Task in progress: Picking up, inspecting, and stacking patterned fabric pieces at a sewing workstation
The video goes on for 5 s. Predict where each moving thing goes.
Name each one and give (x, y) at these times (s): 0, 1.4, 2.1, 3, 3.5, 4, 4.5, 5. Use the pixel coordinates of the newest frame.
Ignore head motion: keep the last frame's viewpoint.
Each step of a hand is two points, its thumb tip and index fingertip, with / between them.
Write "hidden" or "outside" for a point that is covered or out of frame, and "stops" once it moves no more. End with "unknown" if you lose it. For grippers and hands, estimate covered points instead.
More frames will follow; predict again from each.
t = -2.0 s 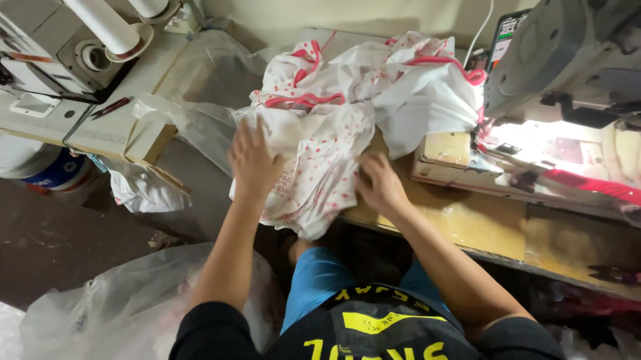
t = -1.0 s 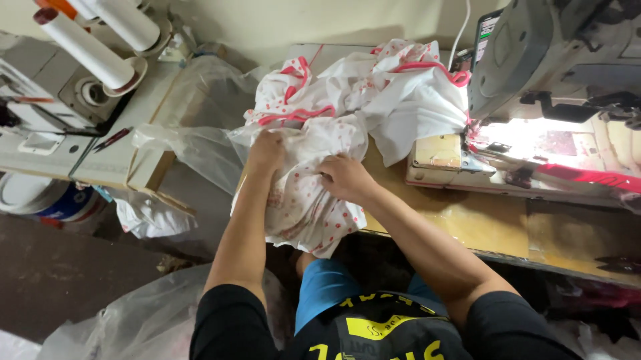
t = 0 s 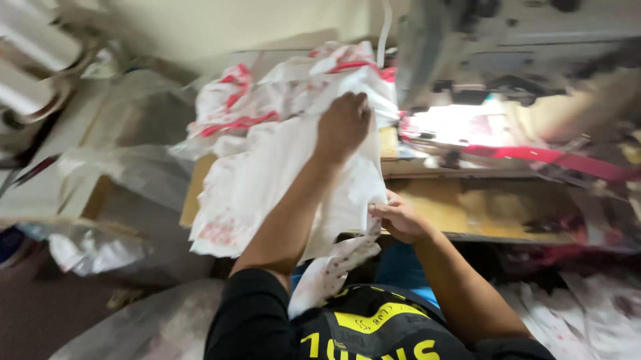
white fabric piece with pink flowers: (335, 195) (372, 157) (390, 164) (382, 186) (373, 142) (362, 116) (359, 81) (366, 192)
left hand: (362, 112)/(360, 101) (358, 197)/(360, 181) (379, 213)/(392, 205) (358, 195)/(365, 191) (375, 124)/(379, 112) (395, 160)/(391, 136) (363, 99)/(369, 88) (377, 188)/(379, 168)
right hand: (370, 210)/(363, 196) (408, 206)/(403, 211) (406, 202)/(408, 170) (406, 189)/(403, 196) (402, 174)/(399, 180) (406, 192)/(421, 164) (402, 163)/(400, 145) (384, 190)/(371, 187)

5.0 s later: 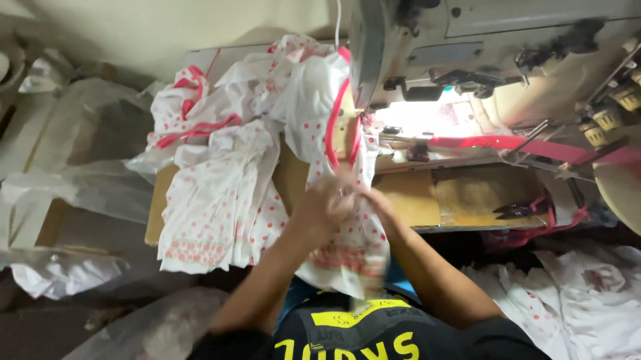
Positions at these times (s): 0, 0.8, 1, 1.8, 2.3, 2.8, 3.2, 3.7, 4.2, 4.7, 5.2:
white fabric piece with pink flowers: (335, 195) (272, 191) (277, 188) (323, 172) (344, 174) (345, 163) (342, 165) (341, 167) (324, 107) (303, 101) (306, 101)
white fabric piece with pink flowers: (210, 205) (210, 205) (210, 205) (210, 205) (210, 205) (210, 205) (210, 205) (210, 205) (210, 205) (221, 216) (207, 201)
left hand: (345, 190)/(345, 170) (307, 231)/(312, 226) (285, 236)/(292, 223) (372, 145)/(364, 119) (356, 197)/(360, 165) (337, 116)/(343, 99) (335, 228)/(343, 226) (327, 228)/(334, 225) (328, 125)/(327, 126) (235, 196)/(228, 177) (183, 188)/(185, 176)
right hand: (354, 190)/(343, 187) (310, 198)/(311, 200) (317, 235)/(322, 217) (399, 197)/(398, 197) (395, 212)/(394, 213) (375, 202)/(375, 208) (369, 201)/(368, 193) (385, 202)/(390, 191) (378, 159)/(373, 152) (291, 138)/(297, 128) (236, 174)/(244, 132)

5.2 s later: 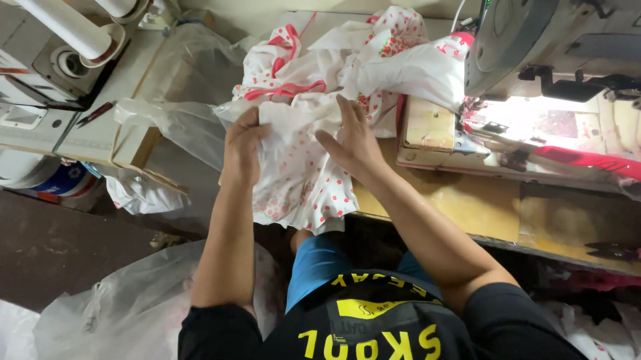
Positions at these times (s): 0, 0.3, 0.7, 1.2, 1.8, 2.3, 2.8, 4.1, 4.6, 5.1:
white fabric piece with pink flowers: (290, 155) (279, 170) (296, 191) (321, 188) (325, 179) (358, 177) (397, 187) (441, 136) (444, 157) (443, 164)
left hand: (272, 137)/(276, 126) (245, 174)/(252, 177) (269, 129)/(269, 117) (305, 139)/(305, 125) (302, 130)/(300, 129) (378, 94)/(379, 95) (441, 147)/(455, 129) (425, 113)/(426, 94) (429, 199)/(436, 193) (412, 223)/(425, 222)
right hand: (321, 135)/(338, 95) (309, 133)/(308, 112) (379, 202)/(374, 190) (380, 206)/(383, 205) (382, 207)/(380, 189) (402, 219)/(403, 211) (442, 208)/(438, 211) (453, 174)/(450, 176) (451, 221)/(437, 221) (451, 219)/(452, 228)

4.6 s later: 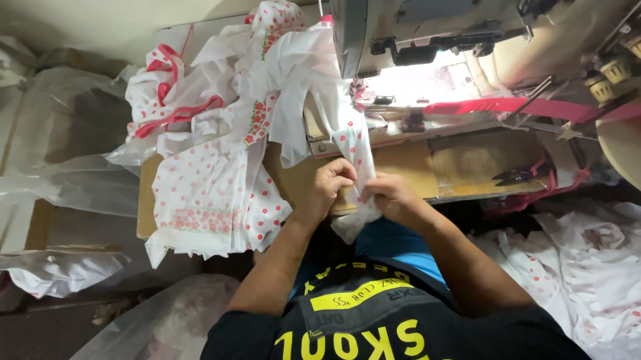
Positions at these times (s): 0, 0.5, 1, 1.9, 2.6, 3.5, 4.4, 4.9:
white fabric piece with pink flowers: (349, 140) (349, 147) (360, 169) (331, 116) (318, 51) (371, 172) (285, 158) (309, 152)
left hand: (352, 182)/(356, 175) (342, 210)/(354, 205) (341, 213)/(354, 202) (327, 88)/(326, 71) (325, 79)/(326, 65) (322, 211)/(322, 206) (322, 140)/(326, 133) (355, 131)/(346, 108)
right hand: (376, 197)/(363, 201) (375, 195)/(379, 203) (397, 145)/(394, 142) (365, 151)/(364, 157) (362, 131)/(355, 117) (441, 154)/(442, 154) (327, 178)/(328, 178) (396, 175)/(394, 177)

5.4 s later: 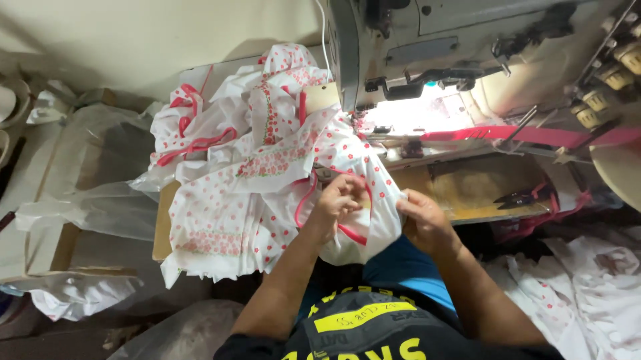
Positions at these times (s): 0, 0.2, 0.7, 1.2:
white fabric piece with pink flowers: (335, 170) (345, 172) (336, 172) (329, 148)
left hand: (354, 203)/(358, 183) (347, 165)/(347, 146) (328, 138)/(332, 117) (328, 182)/(334, 174)
right hand: (396, 201)/(396, 202) (393, 215)/(391, 218) (378, 206)/(374, 192) (375, 178)/(370, 158)

